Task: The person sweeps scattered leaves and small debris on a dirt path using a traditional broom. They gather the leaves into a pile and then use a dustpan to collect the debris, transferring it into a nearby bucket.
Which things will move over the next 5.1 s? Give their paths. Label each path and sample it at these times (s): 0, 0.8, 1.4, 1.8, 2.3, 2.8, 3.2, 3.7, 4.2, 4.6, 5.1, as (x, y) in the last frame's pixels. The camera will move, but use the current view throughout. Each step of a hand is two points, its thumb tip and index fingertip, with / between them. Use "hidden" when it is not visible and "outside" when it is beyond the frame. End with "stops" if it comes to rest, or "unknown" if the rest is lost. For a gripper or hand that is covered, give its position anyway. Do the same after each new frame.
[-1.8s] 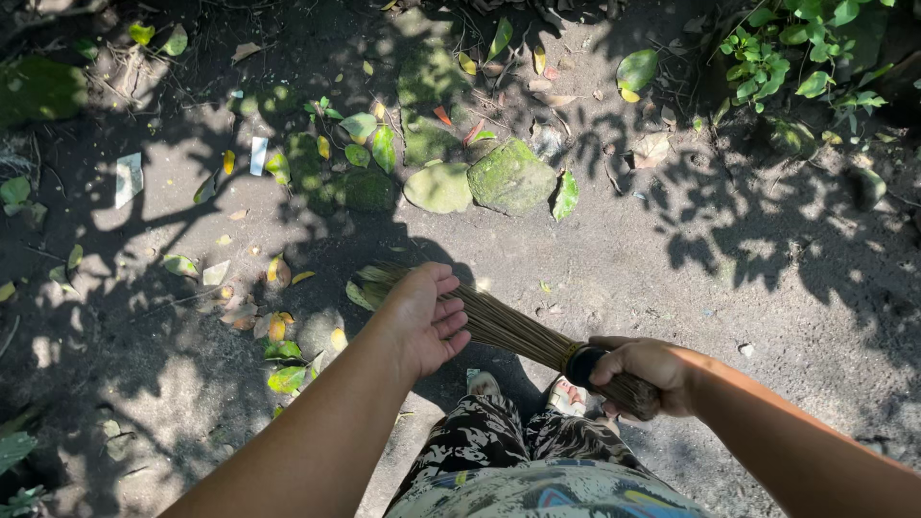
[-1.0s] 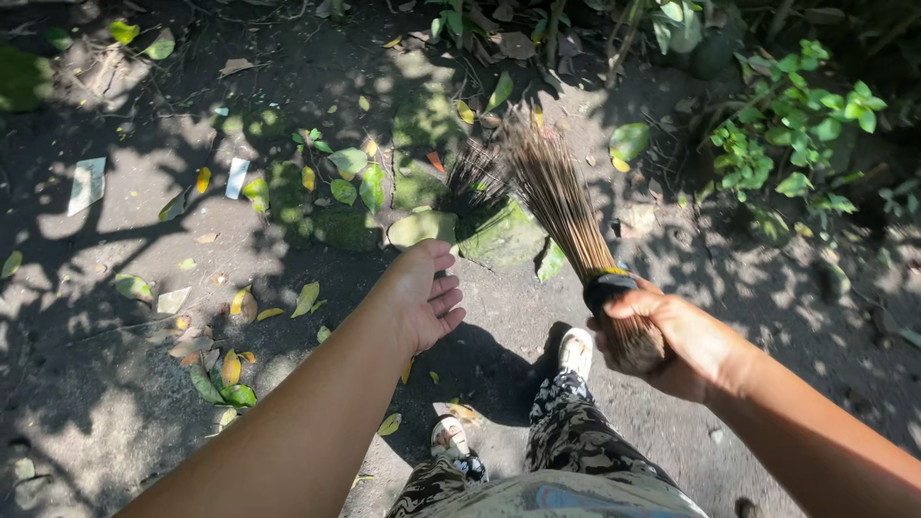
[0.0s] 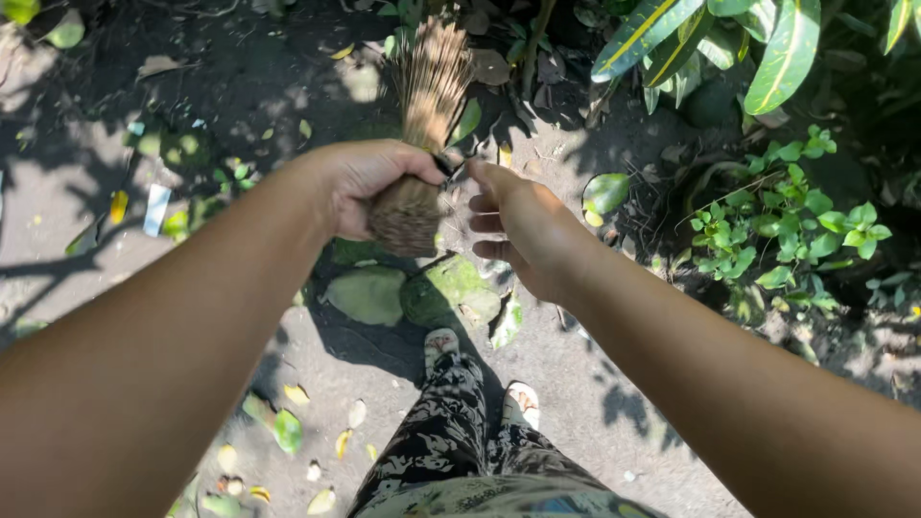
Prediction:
stick broom with black band: (422, 144) (400, 82) (388, 75) (417, 95) (374, 132) (370, 165) (399, 185) (443, 234) (397, 220) (413, 273) (462, 195)
left hand: (444, 170)/(445, 184) (351, 78)/(365, 94) (328, 51)/(337, 80) (426, 90)/(421, 94) (371, 157)/(370, 161) (331, 181)/(334, 168) (348, 179)/(355, 207) (429, 240)/(427, 258) (383, 264)/(376, 247) (419, 319)/(419, 319) (462, 237)/(457, 206)
right hand: (478, 164)/(458, 188) (516, 190)/(510, 199) (551, 229)/(530, 224) (544, 236)/(527, 230) (537, 241)/(521, 244) (558, 260)/(538, 256) (567, 287)/(547, 282) (555, 289)/(535, 289) (577, 288)/(558, 283) (570, 304)/(550, 299) (557, 287)/(536, 281)

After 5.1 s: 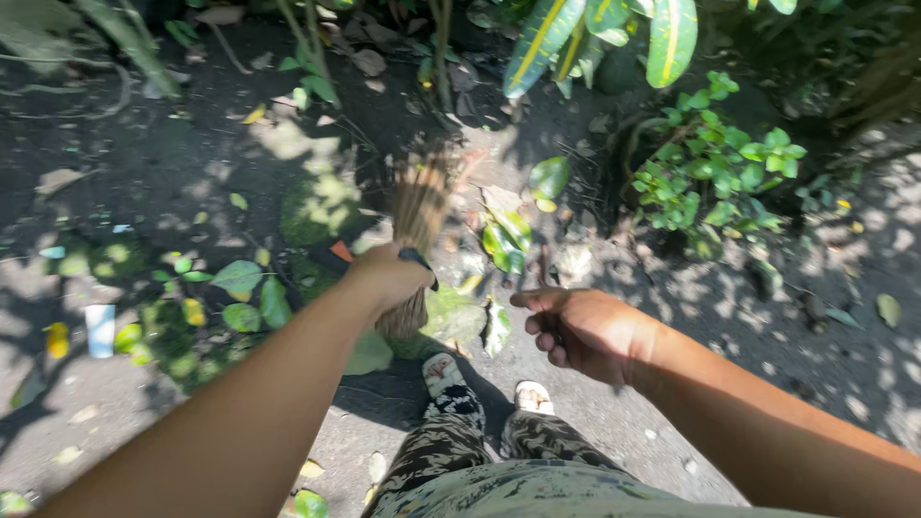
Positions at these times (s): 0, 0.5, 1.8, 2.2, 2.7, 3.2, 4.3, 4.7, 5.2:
stick broom with black band: (414, 237) (520, 288) (404, 196) (491, 214) (436, 172) (412, 212) (578, 243) (653, 242) (610, 227)
left hand: (427, 279)/(413, 248) (528, 310)/(533, 319) (343, 316)/(318, 326) (340, 289)/(323, 295) (323, 303)/(305, 310) (327, 287)/(314, 294) (375, 254)/(362, 263) (443, 273)/(422, 280) (542, 326)/(527, 331)
right hand: (533, 302)/(512, 301) (543, 281)/(506, 308) (411, 196)/(414, 191) (508, 199)/(507, 206) (444, 136)/(436, 140) (421, 204)/(422, 225) (617, 242)/(594, 256) (673, 268)/(668, 259) (656, 257)/(627, 226)

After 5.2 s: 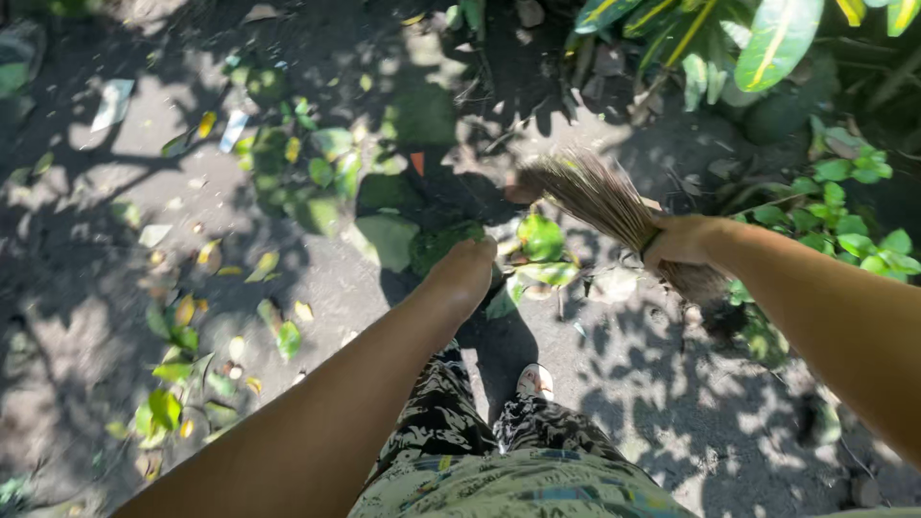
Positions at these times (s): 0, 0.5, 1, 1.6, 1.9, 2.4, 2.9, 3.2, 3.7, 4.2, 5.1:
stick broom with black band: (626, 223) (767, 366) (645, 445) (639, 269) (692, 235) (623, 404) (787, 355) (668, 400) (597, 208) (594, 395) (590, 411)
orange-brown dry leaf: hidden (524, 202) (524, 202) (528, 217) (531, 229) (550, 232) (550, 232) (550, 232) (550, 232) (550, 232) (453, 385)
left hand: (487, 244)/(484, 256) (487, 314)/(479, 312) (424, 384)/(430, 388) (491, 330)/(476, 330) (503, 334)/(501, 345) (510, 382)/(501, 381) (529, 361)/(527, 368) (524, 376)/(522, 380) (503, 380)/(499, 380) (503, 369)/(495, 371) (414, 439)/(422, 431)
right hand: (649, 268)/(647, 236) (793, 414)/(788, 412) outside/(689, 468) (672, 284)/(674, 281) (749, 269)/(734, 243) (667, 420)/(664, 430) (823, 391)/(812, 394) (744, 428)/(729, 427) (653, 244)/(629, 201) (648, 407)/(657, 417) (666, 404)/(647, 430)

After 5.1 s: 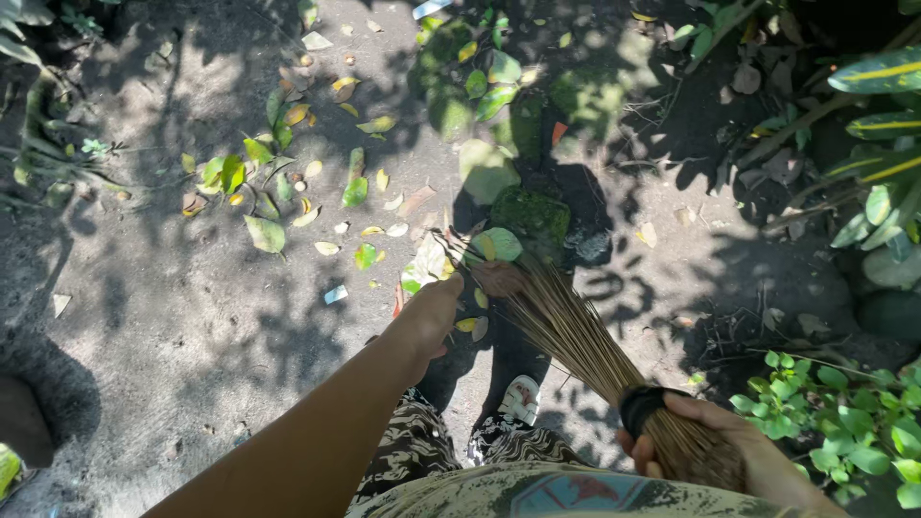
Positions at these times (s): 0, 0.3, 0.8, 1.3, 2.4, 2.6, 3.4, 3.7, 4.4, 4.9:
stick broom with black band: (597, 363) (403, 268) (366, 231) (309, 143) (384, 80) (329, 56) (340, 17) (431, 9) (448, 3) outside
orange-brown dry leaf: (497, 276) (346, 136) (246, 43) stops
left hand: (455, 277)/(452, 288) (311, 261)/(319, 275) (226, 203)/(250, 224) (196, 175)/(222, 199) (295, 10)/(310, 49) (284, 1)/(303, 43) outside/(273, 9) outside outside outside
right hand: (669, 393)/(631, 408) (405, 226)/(395, 235) (402, 211)/(379, 227) (318, 137)/(330, 157) (383, 80)/(397, 110) (366, 55)/(357, 90) (357, 29)/(373, 59) (418, 11)/(433, 37) (482, 20)/(480, 16) (438, 1)/(449, 7)

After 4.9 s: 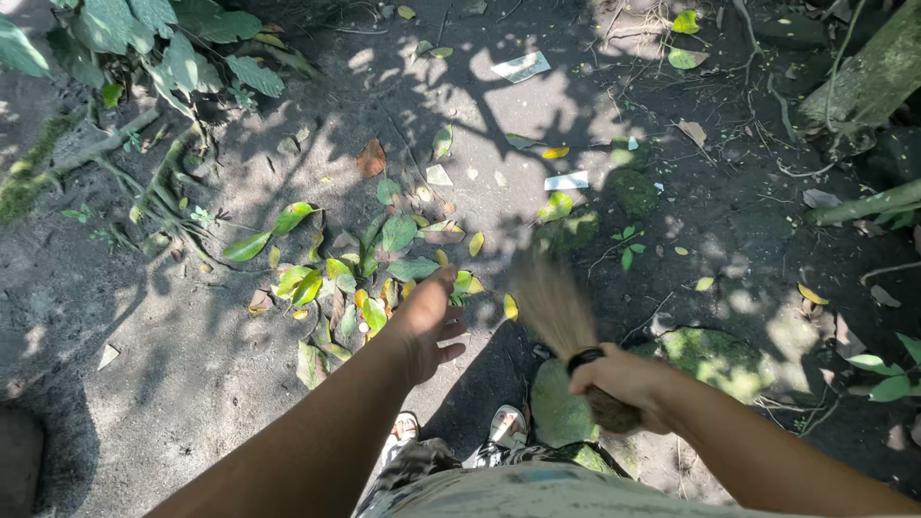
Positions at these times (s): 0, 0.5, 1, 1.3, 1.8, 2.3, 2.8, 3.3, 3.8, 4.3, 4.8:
stick broom with black band: (576, 342) (597, 204) (534, 116) (552, 82) (665, 24) outside outside outside outside outside outside
left hand: (451, 267)/(454, 284) (484, 196)/(488, 219) (464, 60)/(465, 97) (457, 23)/(457, 63) outside outside outside outside outside outside outside
right hand: (574, 386)/(585, 357) (606, 233)/(609, 240) (574, 133)/(571, 147) (558, 78)/(559, 100) (674, 30)/(668, 50) outside outside outside outside outside outside

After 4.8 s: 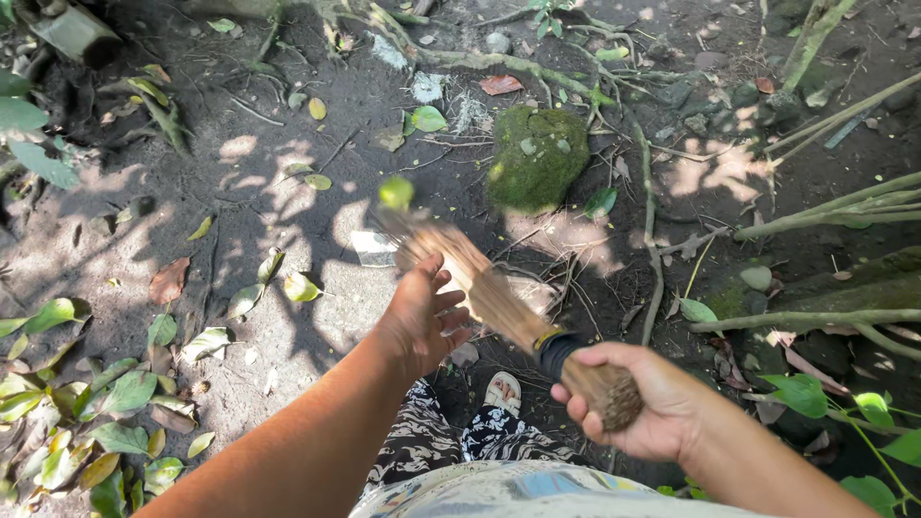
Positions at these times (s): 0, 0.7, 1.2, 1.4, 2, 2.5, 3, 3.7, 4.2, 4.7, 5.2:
stick broom with black band: (518, 319) (321, 247) (412, 253) (366, 230) (474, 57) (425, 39) (459, 41) (452, 39) (394, 24) outside (252, 33)
left hand: (437, 255)/(450, 275) (239, 240)/(276, 255) (203, 193)/(250, 213) (208, 164)/(256, 185) (213, 80)/(254, 108) (261, 6)/(296, 45) outside/(337, 9) outside outside/(263, 14) (129, 5)/(177, 40) (107, 14)/(160, 44)
right hand: (584, 356)/(567, 371) (355, 225)/(340, 245) (415, 237)/(411, 257) (399, 205)/(386, 237) (473, 60)/(483, 69) (475, 38)/(477, 51) (512, 36)/(521, 46) (486, 36)/(494, 49) (391, 18)/(395, 33) outside (294, 8)/(297, 16)

